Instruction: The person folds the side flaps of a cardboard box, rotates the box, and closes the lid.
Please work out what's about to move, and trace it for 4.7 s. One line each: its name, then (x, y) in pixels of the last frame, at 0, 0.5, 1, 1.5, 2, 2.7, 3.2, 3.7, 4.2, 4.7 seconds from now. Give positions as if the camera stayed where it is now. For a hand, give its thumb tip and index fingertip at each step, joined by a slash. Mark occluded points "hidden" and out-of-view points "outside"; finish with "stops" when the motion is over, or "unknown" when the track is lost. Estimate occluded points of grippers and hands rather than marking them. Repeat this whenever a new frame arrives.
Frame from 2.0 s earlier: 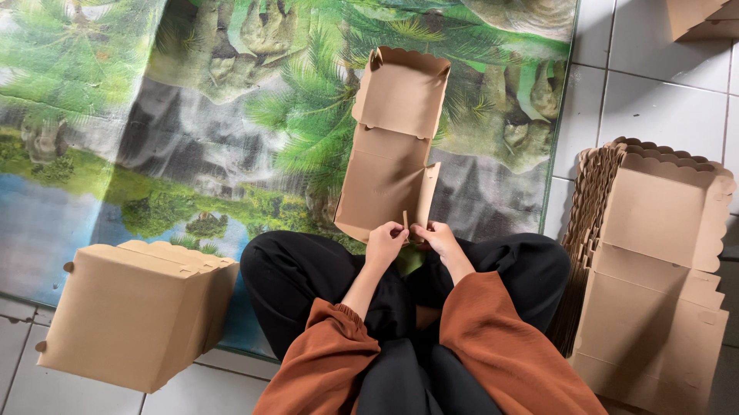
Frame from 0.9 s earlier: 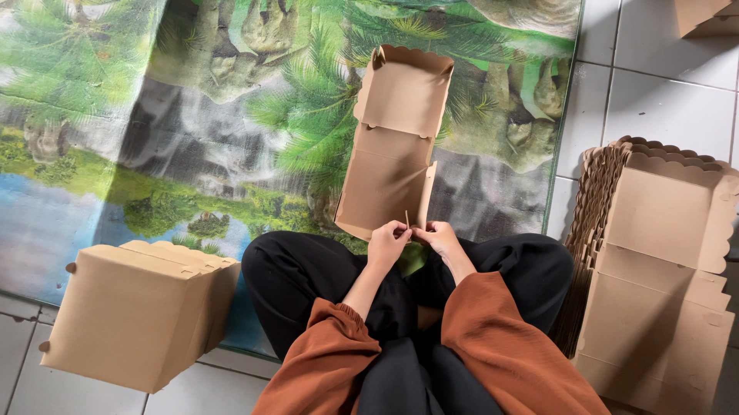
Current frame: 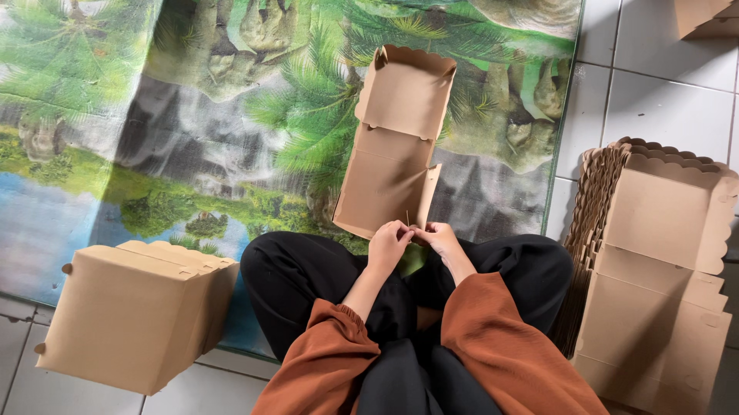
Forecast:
left hand: (412, 233)/(405, 234) (413, 234)/(406, 233) (414, 234)/(409, 233) (407, 228)/(407, 222) (410, 229)/(412, 223) (424, 229)/(422, 226) (425, 227)/(422, 224) (364, 213)/(349, 195) (354, 231)/(354, 224) (356, 225)/(357, 221)
right hand: (409, 229)/(413, 229) (415, 229)/(423, 227) (415, 227)/(423, 226) (415, 226)/(424, 226) (414, 223)/(422, 224) (424, 218)/(429, 228) (425, 221)/(432, 228) (431, 223)/(437, 229) (434, 228)/(437, 235) (443, 228)/(444, 215)

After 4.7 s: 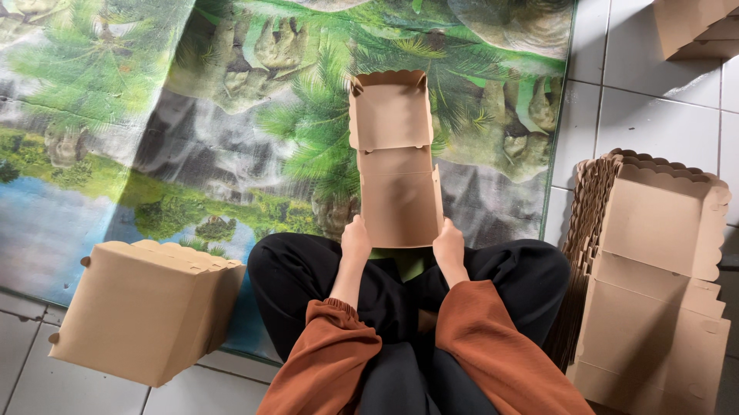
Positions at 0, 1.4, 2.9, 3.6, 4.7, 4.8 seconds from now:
left hand: (361, 229)/(361, 226) (364, 233)/(364, 237) (364, 236)/(366, 232) (372, 219)/(358, 208) (352, 183)/(351, 182) (350, 183)/(352, 182)
right hand: (444, 231)/(445, 220) (443, 233)/(443, 216) (446, 231)/(446, 214) (440, 217)/(455, 200) (369, 157)/(372, 151) (372, 160)/(375, 152)

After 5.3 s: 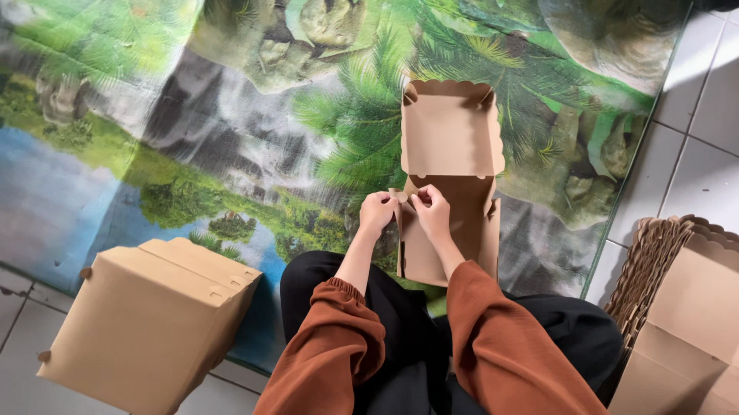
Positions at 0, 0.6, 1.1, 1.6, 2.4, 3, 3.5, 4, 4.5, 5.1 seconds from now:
left hand: (399, 200)/(396, 197) (402, 200)/(397, 200) (404, 201)/(399, 201) (403, 202)/(398, 201) (418, 199)/(403, 197) (412, 202)/(409, 193) (414, 217)/(403, 203) (423, 205)/(401, 204) (400, 201)/(399, 203) (406, 201)/(405, 191)
right hand: (414, 197)/(417, 194) (409, 206)/(409, 197) (415, 194)/(410, 197) (411, 194)/(409, 195) (408, 197)/(406, 198) (497, 229)/(516, 218) (492, 235)/(494, 234) (489, 243)/(489, 242) stops

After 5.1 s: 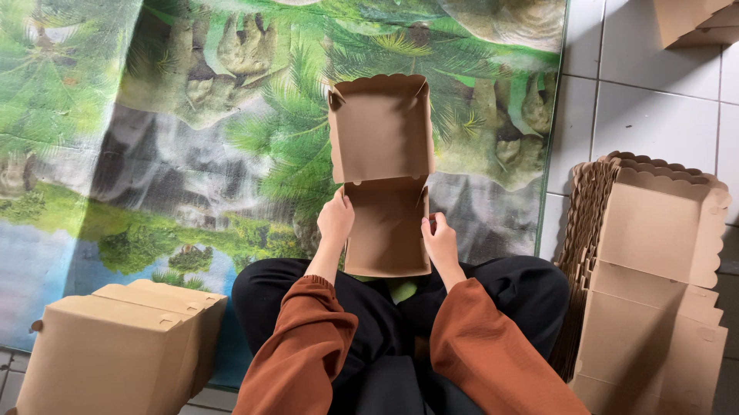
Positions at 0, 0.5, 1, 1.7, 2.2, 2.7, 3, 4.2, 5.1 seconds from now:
left hand: (344, 200)/(344, 191) (345, 201)/(341, 185) (347, 225)/(346, 210) (430, 193)/(423, 187) (423, 181)/(417, 181) (418, 193)/(416, 189) (420, 198)/(418, 195) (421, 192)/(417, 195) (424, 193)/(425, 195)
right hand: (424, 221)/(425, 221) (423, 221)/(425, 221) (447, 207)/(449, 206) (428, 199)/(430, 204) (429, 196)/(430, 205) (430, 194)/(429, 198) (429, 194)/(429, 199) (426, 193)/(430, 199) (431, 189)/(439, 199)

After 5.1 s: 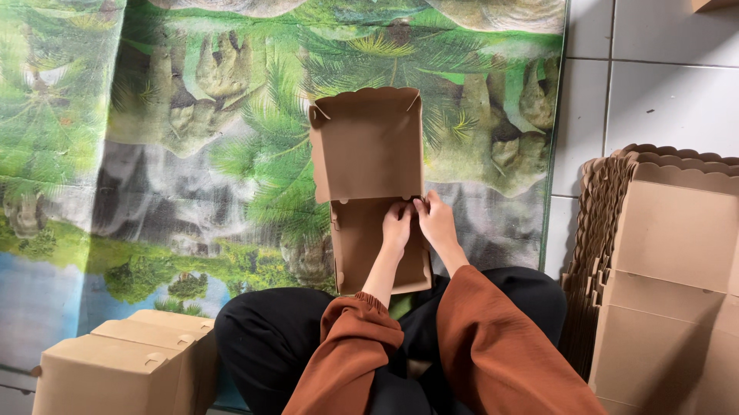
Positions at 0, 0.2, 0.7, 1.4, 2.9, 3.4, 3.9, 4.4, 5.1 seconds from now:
brown cardboard box with scalloped lid: (371, 193) (370, 191) (372, 191) (372, 187) (380, 190) (377, 184) (384, 185) (390, 205) (389, 188)
left hand: (410, 205)/(413, 205) (412, 204)/(415, 207) (396, 217)/(392, 213) (341, 240)/(324, 219) (341, 242)/(334, 217) (345, 206)/(323, 193) (346, 193)/(337, 184) (349, 194)/(342, 180) (340, 197)/(329, 183)
right hand: (416, 200)/(426, 210) (414, 200)/(423, 209) (415, 203)/(425, 203) (409, 189)/(422, 171) (405, 179)/(425, 166) (418, 179)/(421, 169) (369, 213)/(347, 195) (355, 212)/(348, 202) (351, 213)/(350, 202)

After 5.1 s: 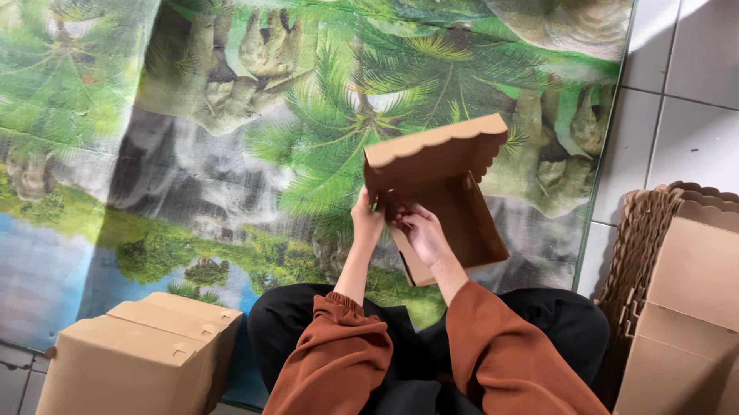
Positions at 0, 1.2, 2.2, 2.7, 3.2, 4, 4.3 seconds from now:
brown cardboard box with scalloped lid: (439, 197) (427, 193) (424, 202) (428, 241) (419, 251) (432, 256) (420, 253)
left hand: (382, 199)/(372, 183) (384, 195)/(374, 182) (381, 197)/(379, 192) (369, 206)/(361, 192) (365, 262)/(359, 255) (406, 296)/(380, 283) (421, 328)/(409, 314)
right hand: (400, 218)/(401, 207) (453, 200)/(467, 187) (449, 206)/(468, 184) (476, 222)/(474, 198) (477, 261)/(471, 238) (426, 313)/(442, 298) (459, 293)/(454, 282)

